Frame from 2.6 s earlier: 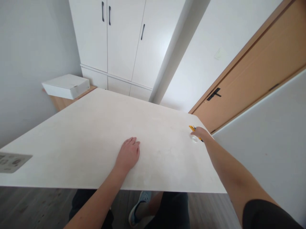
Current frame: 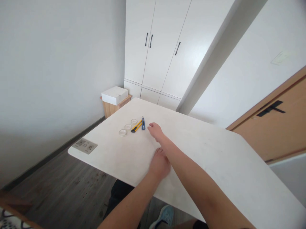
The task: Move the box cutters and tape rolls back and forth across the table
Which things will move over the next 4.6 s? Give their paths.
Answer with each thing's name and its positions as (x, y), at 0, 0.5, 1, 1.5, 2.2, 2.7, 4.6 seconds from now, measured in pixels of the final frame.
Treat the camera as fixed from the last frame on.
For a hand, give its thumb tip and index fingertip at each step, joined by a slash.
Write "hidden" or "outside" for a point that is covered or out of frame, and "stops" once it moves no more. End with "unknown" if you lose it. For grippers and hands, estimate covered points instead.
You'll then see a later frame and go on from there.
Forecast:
left hand: (171, 159)/(174, 155) (169, 157)/(169, 152) stops
right hand: (149, 127)/(148, 125) (218, 177)/(217, 169) (219, 184)/(221, 173) (219, 184)/(221, 175) (219, 184)/(221, 175) (219, 184)/(221, 175) (129, 130)/(124, 126)

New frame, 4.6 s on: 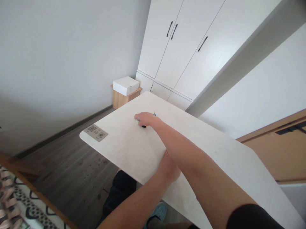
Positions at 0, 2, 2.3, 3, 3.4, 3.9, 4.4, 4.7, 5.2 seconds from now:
clear tape roll: hidden (144, 117) (144, 117) (148, 116) (204, 162) (205, 171) (205, 171) (205, 171) (253, 180)
clear tape roll: hidden (144, 116) (144, 116) (148, 115) (204, 160) (206, 169) (205, 170) (205, 169) (254, 179)
clear tape roll: hidden (144, 117) (144, 118) (148, 117) (203, 162) (204, 171) (204, 172) (204, 171) (253, 181)
right hand: (140, 124)/(135, 119) (146, 119)/(141, 114) (147, 119)/(141, 115) (150, 118)/(146, 114) (204, 163)/(198, 155) (206, 175)/(200, 165) (206, 176)/(199, 165) (206, 175)/(199, 165) (254, 185)/(246, 175)

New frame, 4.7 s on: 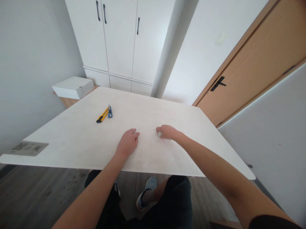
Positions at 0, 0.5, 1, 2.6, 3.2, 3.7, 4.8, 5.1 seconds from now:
yellow box cutter: (103, 115) (103, 115) (103, 115) (102, 117) (201, 139) stops
clear tape roll: (159, 135) (194, 127) (194, 127) stops
clear tape roll: (159, 134) (194, 125) (194, 126) stops
clear tape roll: (159, 135) (194, 127) (194, 128) (197, 127) stops
right hand: (161, 138)/(157, 133) (194, 129)/(191, 125) (196, 130)/(192, 127) (108, 122)/(111, 119) (206, 141)/(203, 139) (204, 139)/(202, 137) unknown

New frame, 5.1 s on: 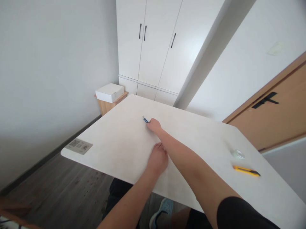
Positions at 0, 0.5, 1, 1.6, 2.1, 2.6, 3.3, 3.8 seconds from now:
blue box cutter: (146, 120) (247, 176) (256, 182) (266, 186) stops
right hand: (148, 124)/(150, 124) (249, 178)/(244, 175) (253, 183)/(247, 175) (196, 169)/(199, 157) stops

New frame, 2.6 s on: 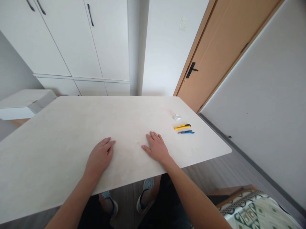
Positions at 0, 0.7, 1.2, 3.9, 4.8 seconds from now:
yellow box cutter: (182, 127) (182, 127) (182, 127) (67, 119) (63, 118)
blue box cutter: (186, 132) (186, 132) (186, 132) (67, 117) (62, 115)
right hand: (143, 146)/(146, 135) (143, 146)/(146, 135) (143, 146)/(146, 135) (70, 126)/(74, 119) (54, 121)/(67, 116)

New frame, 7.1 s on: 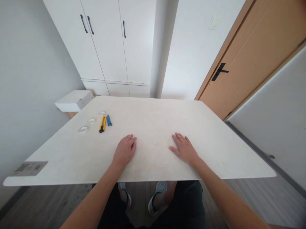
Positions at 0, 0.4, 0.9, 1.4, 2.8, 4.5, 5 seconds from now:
clear tape roll: (83, 129) (83, 129) (83, 129) (83, 129) (83, 129) (90, 119) (90, 121)
right hand: (170, 146)/(172, 135) (170, 147)/(172, 135) (170, 147)/(172, 136) (170, 146)/(172, 136) (170, 147)/(172, 136) (91, 123)/(87, 119) (92, 123)/(87, 122)

